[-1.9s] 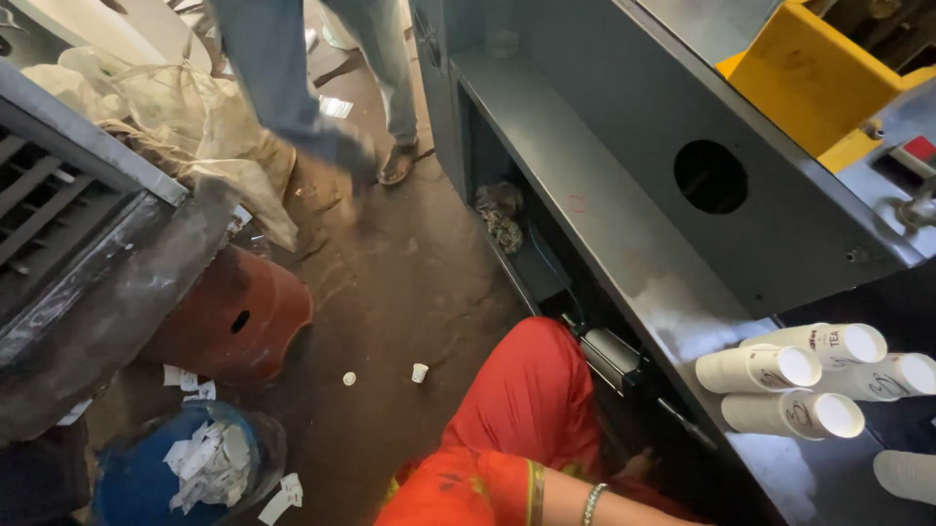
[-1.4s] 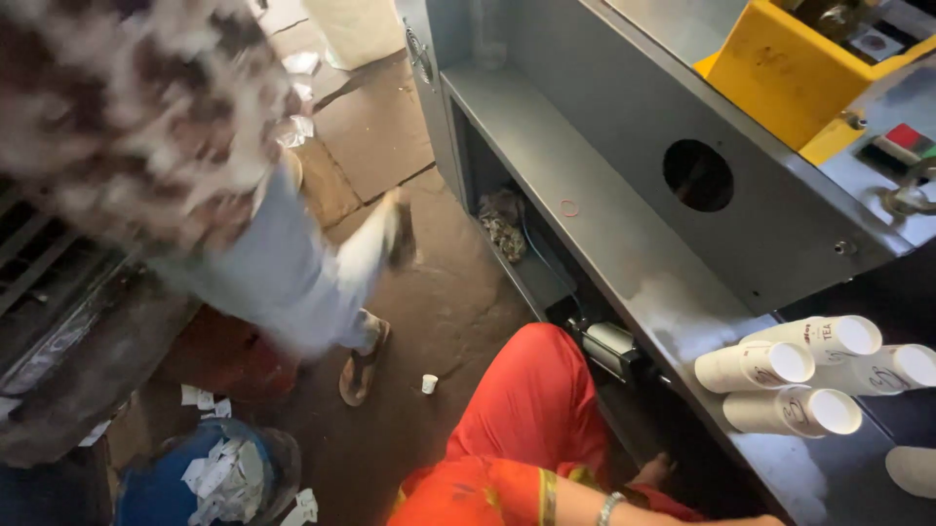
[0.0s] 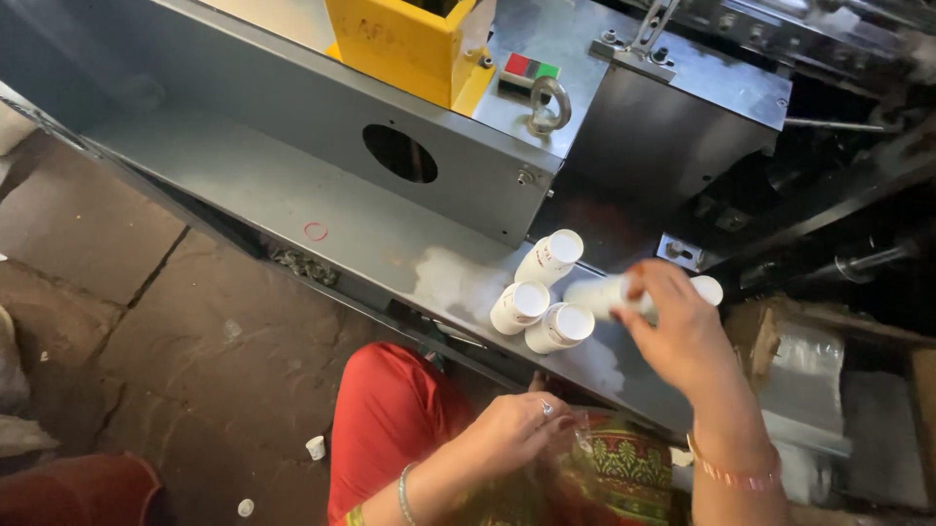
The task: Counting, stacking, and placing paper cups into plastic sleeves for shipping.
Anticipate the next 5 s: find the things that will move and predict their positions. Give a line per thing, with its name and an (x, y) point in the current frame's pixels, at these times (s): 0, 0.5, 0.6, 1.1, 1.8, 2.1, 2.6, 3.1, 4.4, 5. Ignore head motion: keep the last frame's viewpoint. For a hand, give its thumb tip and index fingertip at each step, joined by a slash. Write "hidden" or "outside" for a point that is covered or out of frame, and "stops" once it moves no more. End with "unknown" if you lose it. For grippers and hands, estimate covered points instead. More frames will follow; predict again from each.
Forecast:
stack of white paper cups: (607, 297) (620, 350) (620, 350) (620, 350) (611, 361) (587, 468) outside outside hidden hidden
clear plastic sleeve: (573, 446) (613, 466) (623, 467) (627, 489) (583, 424) (581, 468) (645, 505) outside hidden hidden
clear plastic sleeve: hidden hidden hidden hidden hidden hidden hidden (586, 475) (580, 467) (605, 436)
left hand: (562, 427)/(567, 419) (597, 457)/(618, 441) (603, 454)/(633, 431) (606, 452)/(596, 455) (566, 367)/(569, 369) (576, 386)/(582, 381) (631, 520)/(640, 474) (602, 440)/(604, 431) (596, 434)/(594, 430) (592, 406)/(596, 386)
right hand: (614, 312)/(631, 289) (657, 418)/(669, 391) (633, 457)/(630, 425) (625, 446)/(627, 447) (626, 341)/(624, 334) (617, 386)/(617, 381) (709, 436)/(713, 434) outside (652, 400)/(665, 381) (618, 459)/(645, 477)

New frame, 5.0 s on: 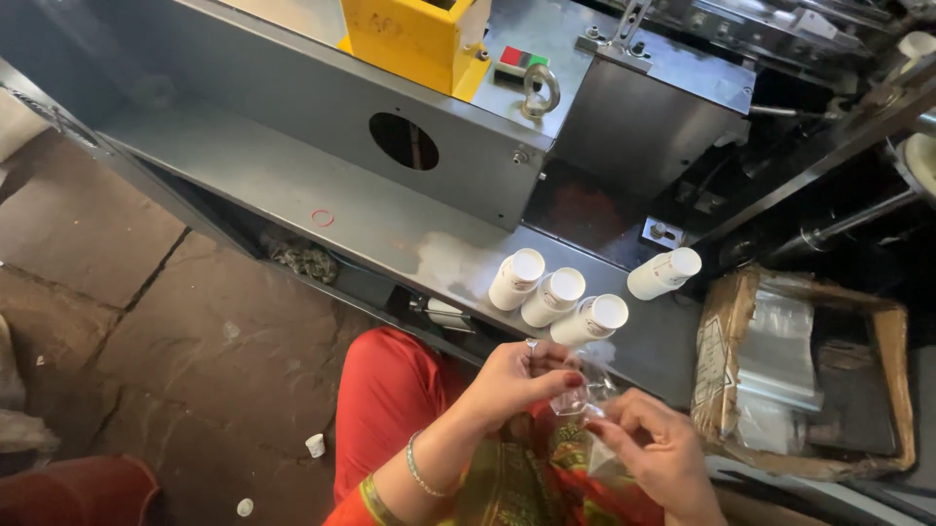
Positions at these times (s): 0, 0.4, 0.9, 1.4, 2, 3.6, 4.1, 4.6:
stack of white paper cups: (589, 321) (589, 321) (589, 321) (589, 321) (579, 419) hidden hidden hidden
clear plastic sleeve: (585, 406) (602, 446) (608, 447) (632, 388) (579, 417) hidden hidden hidden
left hand: (572, 378)/(576, 361) (575, 385)/(585, 379) (577, 394)/(583, 399) (582, 379)/(589, 381) (562, 358)/(567, 350) (611, 374)/(615, 322) (611, 378)/(615, 326) (617, 374)/(623, 320)
right hand: (597, 427)/(622, 443) (657, 426)/(627, 418) (621, 407)/(616, 412) (642, 340)/(640, 344) (601, 357)/(598, 353) unknown

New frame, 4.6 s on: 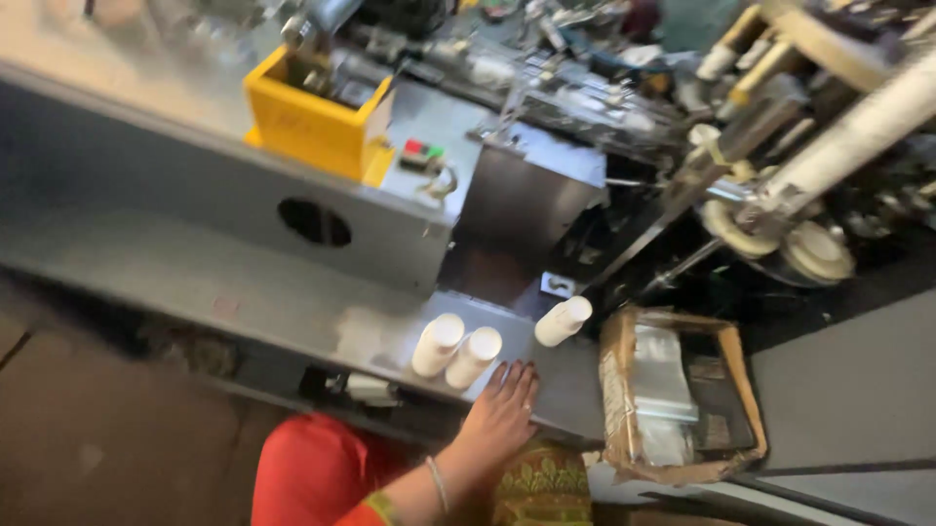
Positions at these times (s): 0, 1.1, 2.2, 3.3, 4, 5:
stack of white paper cups: hidden hidden (502, 404) (454, 387) (477, 363) (477, 363)
shorter stack of white paper cups: hidden hidden (580, 398) (557, 378) (556, 443) (570, 418)
left hand: (536, 430)/(535, 376) (532, 432)/(532, 380) (510, 424)/(495, 390) (482, 429)/(497, 401) (528, 465)/(537, 443) (528, 455)/(521, 431)

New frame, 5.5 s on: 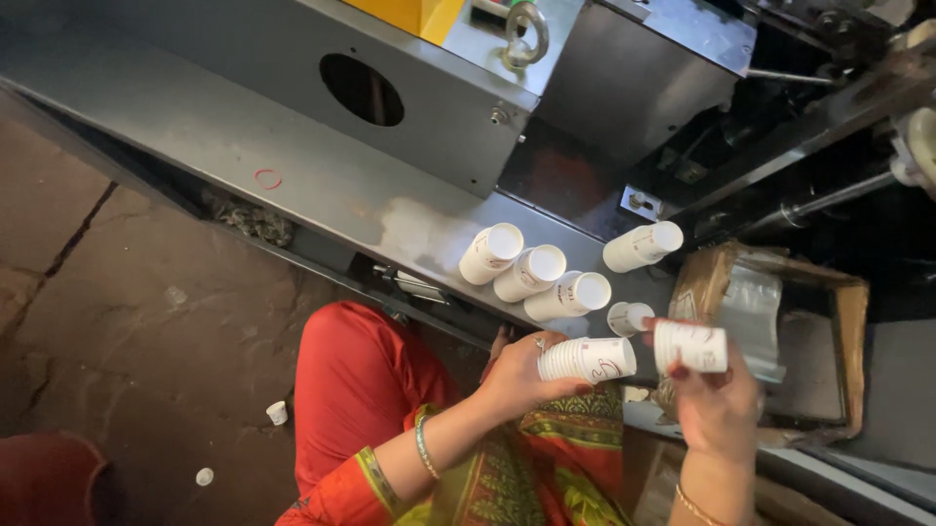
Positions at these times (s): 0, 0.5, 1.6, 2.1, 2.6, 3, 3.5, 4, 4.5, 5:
stack of white paper cups: (642, 245) (642, 245) (642, 245) (627, 267) (560, 319) (565, 313) (552, 316) (564, 307) stops
shorter stack of white paper cups: (629, 355) (620, 369) (627, 387) (672, 248) (601, 311) (602, 305) (599, 320) (633, 267) (620, 261) (620, 261)
few nested white paper cups: (629, 319) (629, 319) (629, 319) (629, 319) (629, 319) (629, 319) (629, 319) (629, 319) (626, 329) (593, 390)
left hand: (583, 390)/(572, 351) (591, 398)/(580, 358) (575, 373)/(582, 383) (563, 334)/(562, 329) (538, 353)/(544, 342) (557, 330)/(550, 343) (570, 340)/(559, 358) (555, 357)/(536, 371) (502, 404)/(499, 411) (558, 395)/(565, 391)
right hand: (666, 355)/(681, 324) (641, 386)/(654, 344) (610, 412)/(622, 362) (624, 280)/(654, 251) (566, 342)/(579, 315) (601, 342)/(605, 300) (588, 340)/(596, 293) (624, 282)/(644, 259) (612, 333)/(629, 320) (591, 401)/(611, 378)

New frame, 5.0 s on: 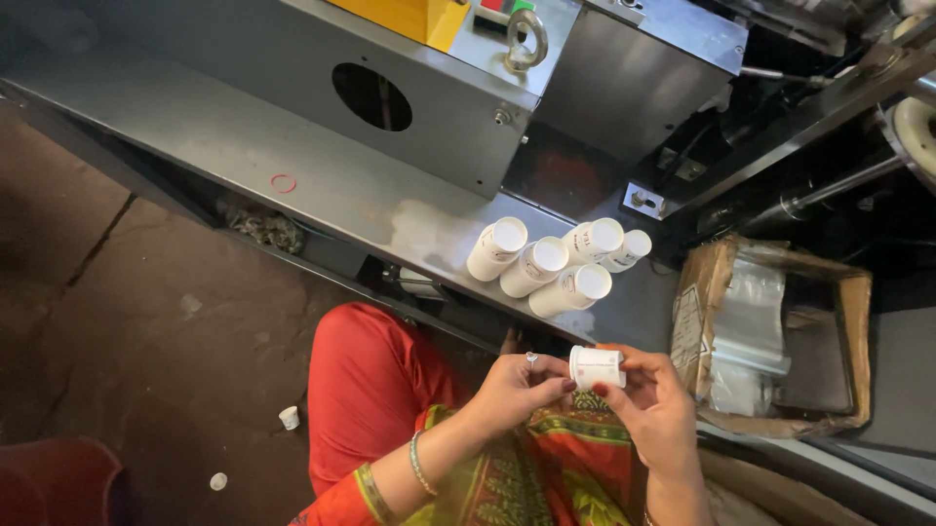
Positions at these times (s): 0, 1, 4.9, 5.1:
left hand: (569, 383)/(577, 379) (563, 375)/(565, 373) (1, 122)/(35, 133) outside
right hand: (603, 388)/(622, 365) (596, 394)/(613, 370) (336, 201)/(320, 130) (341, 205)/(319, 140)

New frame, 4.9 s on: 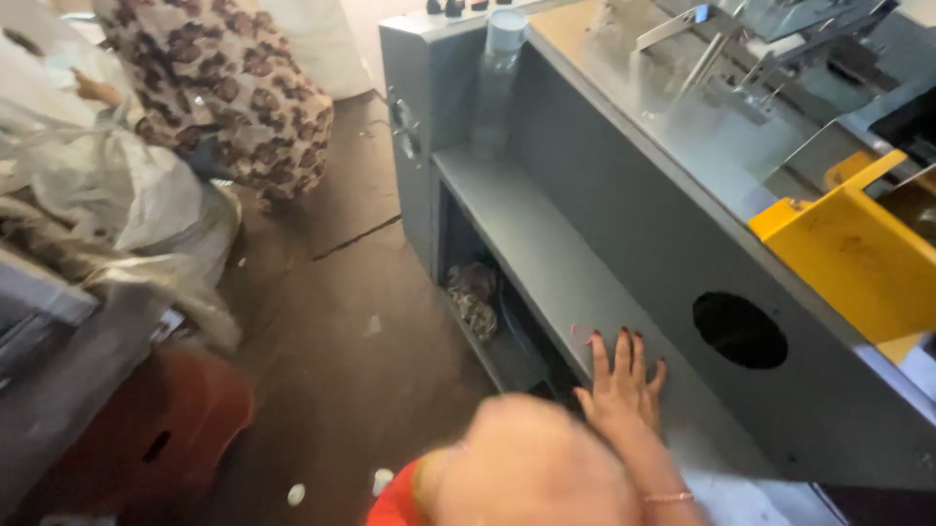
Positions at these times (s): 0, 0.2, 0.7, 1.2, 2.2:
clear plastic water bottle: (497, 83) (497, 83) (507, 91) (536, 449) outside
left hand: (724, 510)/outside (512, 131)/(520, 120) (516, 124)/(483, 93) (522, 465)/(523, 399) outside
right hand: (573, 391)/(598, 331) (575, 395)/(590, 335) (574, 392)/(587, 336) (568, 409)/(580, 377) outside

